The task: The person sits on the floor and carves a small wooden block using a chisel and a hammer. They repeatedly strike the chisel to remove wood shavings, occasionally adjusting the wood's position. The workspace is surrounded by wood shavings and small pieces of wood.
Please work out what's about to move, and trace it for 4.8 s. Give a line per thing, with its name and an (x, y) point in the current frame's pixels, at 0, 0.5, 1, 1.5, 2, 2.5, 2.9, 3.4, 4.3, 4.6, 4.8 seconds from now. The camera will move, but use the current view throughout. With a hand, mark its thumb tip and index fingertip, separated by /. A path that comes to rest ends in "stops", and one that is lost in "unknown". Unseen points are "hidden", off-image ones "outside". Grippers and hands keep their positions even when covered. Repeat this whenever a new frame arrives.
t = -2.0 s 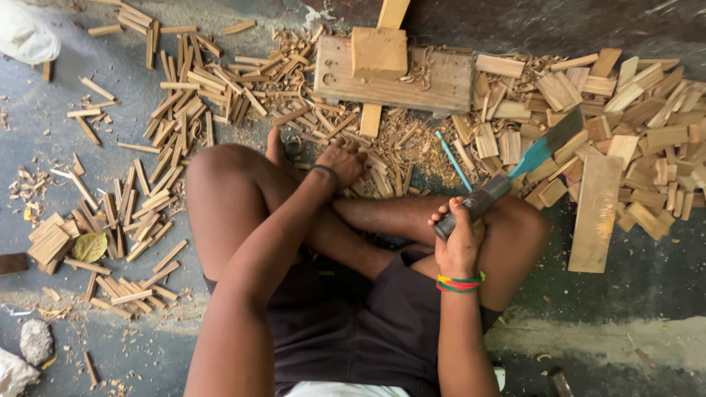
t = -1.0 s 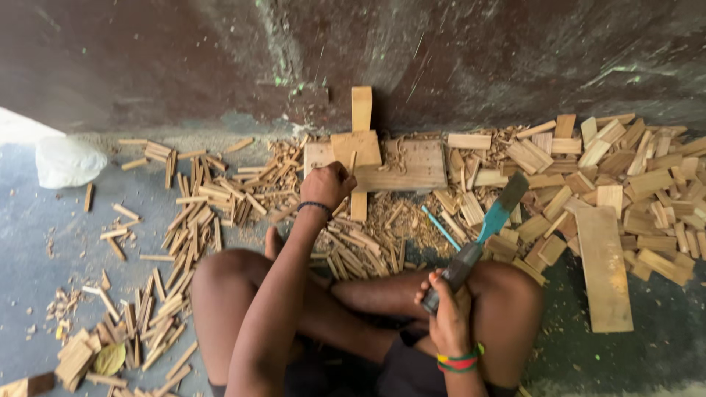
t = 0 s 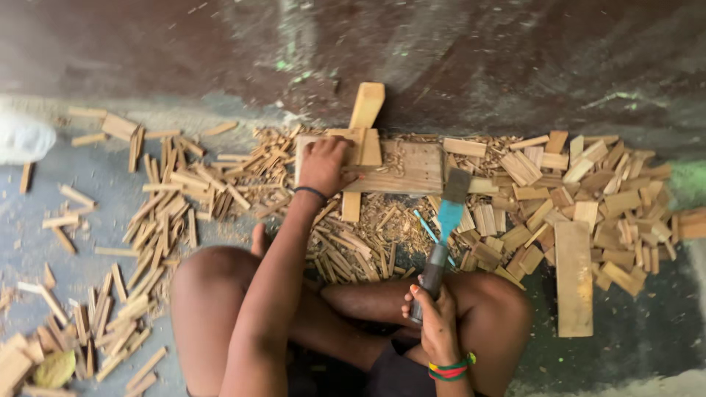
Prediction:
chisel with teal blade and dark handle: (441, 245) (430, 244) (410, 239) (408, 245) (404, 246) (404, 242) (400, 243) (399, 243) (385, 247) stops
left hand: (358, 173)/(348, 147) (356, 172)/(352, 145) (363, 167)/(356, 142) (365, 176)/(366, 152) (368, 174)/(366, 153) (368, 170)/(358, 151) (363, 173)/(358, 145) (365, 167)/(354, 140) (432, 237)/(414, 230) stops
right hand: (415, 288)/(418, 280) (411, 286)/(416, 285) (404, 284)/(399, 277) (398, 285)/(391, 282) (392, 283)/(390, 282) (396, 282)/(391, 280) (387, 288)/(390, 284) (388, 287)/(399, 269) (397, 287)/(396, 263) stops

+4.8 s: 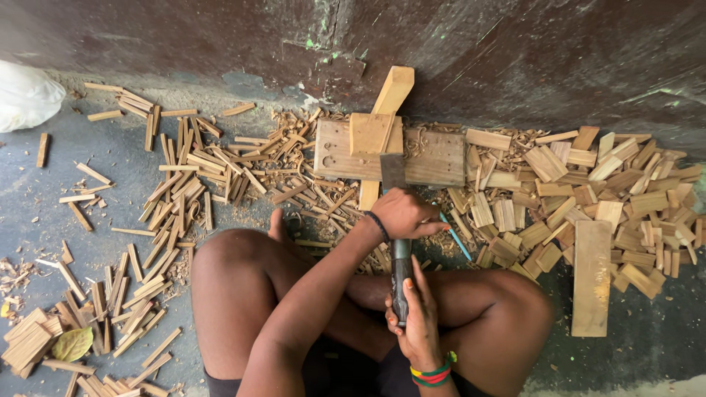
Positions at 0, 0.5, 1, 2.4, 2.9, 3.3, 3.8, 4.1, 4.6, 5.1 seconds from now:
chisel with teal blade and dark handle: (399, 237) (394, 231) (391, 220) (460, 221) (452, 223) (438, 231) (406, 237) (404, 236) stops
left hand: (446, 228)/(427, 222) (440, 223)/(420, 219) (438, 211)/(420, 206) (384, 165)/(384, 143) (382, 155)/(373, 143) (391, 156)/(378, 129) (447, 227)/(426, 223) (444, 223)/(423, 222) (445, 222)/(425, 221) (442, 213)/(428, 215)
right hand: (409, 279)/(410, 256) (397, 274)/(401, 253) (388, 260)/(397, 240) (464, 261)/(463, 239) (454, 263)/(456, 241) (441, 271)/(445, 247) (420, 281)/(418, 254) (417, 278)/(416, 252) (419, 277)/(419, 252) (413, 274)/(415, 250)

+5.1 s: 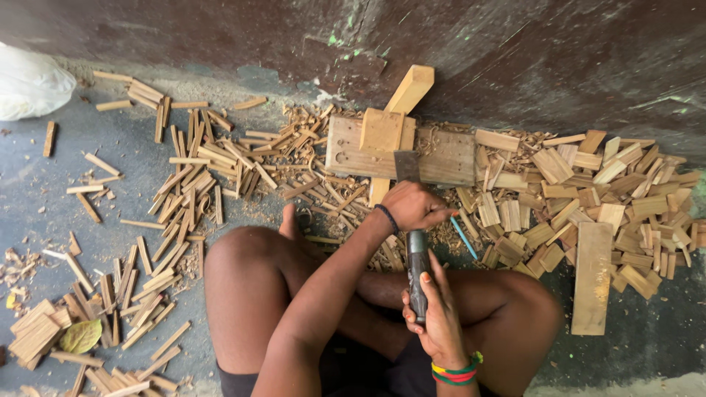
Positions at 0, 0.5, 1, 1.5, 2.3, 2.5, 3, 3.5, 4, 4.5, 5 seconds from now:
chisel with teal blade and dark handle: (415, 233) (411, 209) (420, 187) (407, 223) (420, 189) (420, 187) (479, 239) (480, 245) (480, 243) (476, 240) (438, 233)
left hand: (455, 215)/(440, 216) (446, 195)/(442, 195) (459, 175)/(447, 173) (446, 205)/(434, 203) (455, 162)/(446, 164) (457, 163)/(440, 162) (387, 162)/(385, 132) (403, 157)/(399, 129) (408, 160)/(399, 139) (404, 155)/(391, 140) (466, 213)/(453, 188)
right hand: (427, 275)/(427, 250) (411, 246)/(417, 226) (428, 227)/(431, 207) (417, 265)/(419, 242) (425, 219)/(428, 201) (433, 224)/(433, 204) (477, 279)/(478, 259) (479, 284)/(483, 264) (480, 282)/(483, 263) (475, 279)/(480, 260) (448, 276)/(449, 253)

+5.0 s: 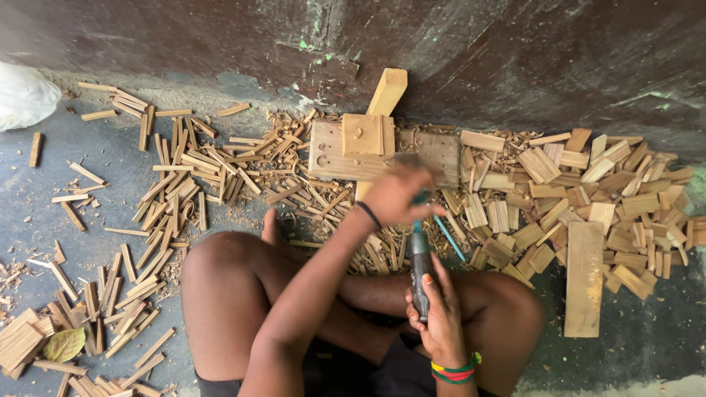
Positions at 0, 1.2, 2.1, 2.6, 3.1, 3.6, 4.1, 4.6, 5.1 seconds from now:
chisel with teal blade and dark handle: (418, 234) (407, 237) (393, 219) (384, 186) (410, 224) (401, 221) (392, 210) (403, 192) (450, 220)
left hand: (442, 213)/(430, 188) (442, 221)/(425, 222) (425, 205)/(418, 203) (419, 172)/(407, 174) (446, 212)/(434, 209) (432, 205)/(430, 202) (425, 191)/(415, 193) (433, 177)/(419, 177) (378, 154)/(363, 126)
right hand: (428, 278)/(431, 254) (423, 279)/(421, 256) (401, 258)/(401, 239) (387, 226)/(394, 208) (420, 268)/(421, 246) (408, 263)/(411, 241) (399, 246)/(402, 228) (413, 233)/(412, 213) (447, 259)/(451, 240)

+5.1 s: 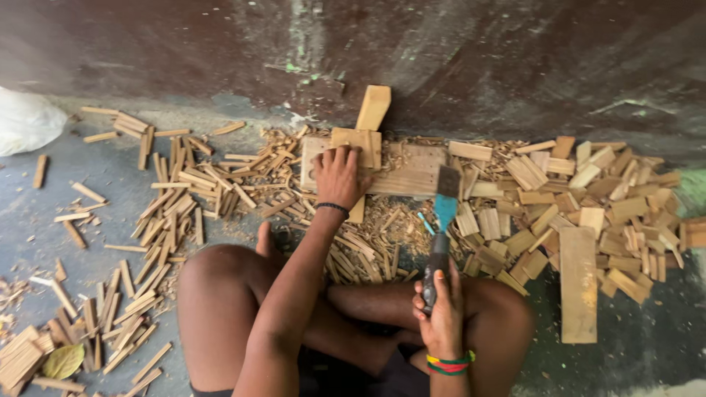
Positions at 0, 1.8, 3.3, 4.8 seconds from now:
chisel with teal blade and dark handle: (442, 235) (494, 291) (521, 331) (495, 302)
right hand: (440, 273)/(446, 255) (500, 321)/(485, 317) (474, 355)/(472, 349) (452, 332)/(456, 328)

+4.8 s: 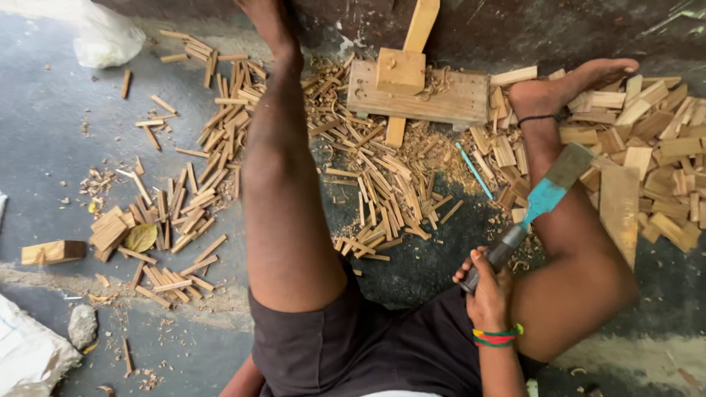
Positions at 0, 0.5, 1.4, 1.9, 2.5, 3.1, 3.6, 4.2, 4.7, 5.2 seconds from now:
chisel with teal blade and dark handle: (522, 226) (522, 237) (533, 233) (521, 214) (527, 220) (511, 217) (493, 216) (487, 222) (486, 220) (467, 192)
thin wooden strip: hidden hidden hidden hidden hidden hidden (384, 127) (397, 78) (402, 81) (406, 77)
left hand: outside outside (350, 192)/(352, 185) (360, 193)/(363, 185) (335, 189)/(341, 178) (385, 196)/(391, 190) (386, 135)/(378, 131) (398, 79)/(385, 83) (405, 78)/(390, 77) (403, 77)/(394, 83)
right hand: (475, 255)/(479, 253) (479, 261)/(480, 262) (490, 255)/(489, 255) (479, 244)/(479, 241) (487, 244)/(484, 242) (472, 246)/(476, 242) (457, 247)/(459, 245) (454, 248)/(456, 248) (455, 247)/(456, 247) (439, 223)/(440, 224)

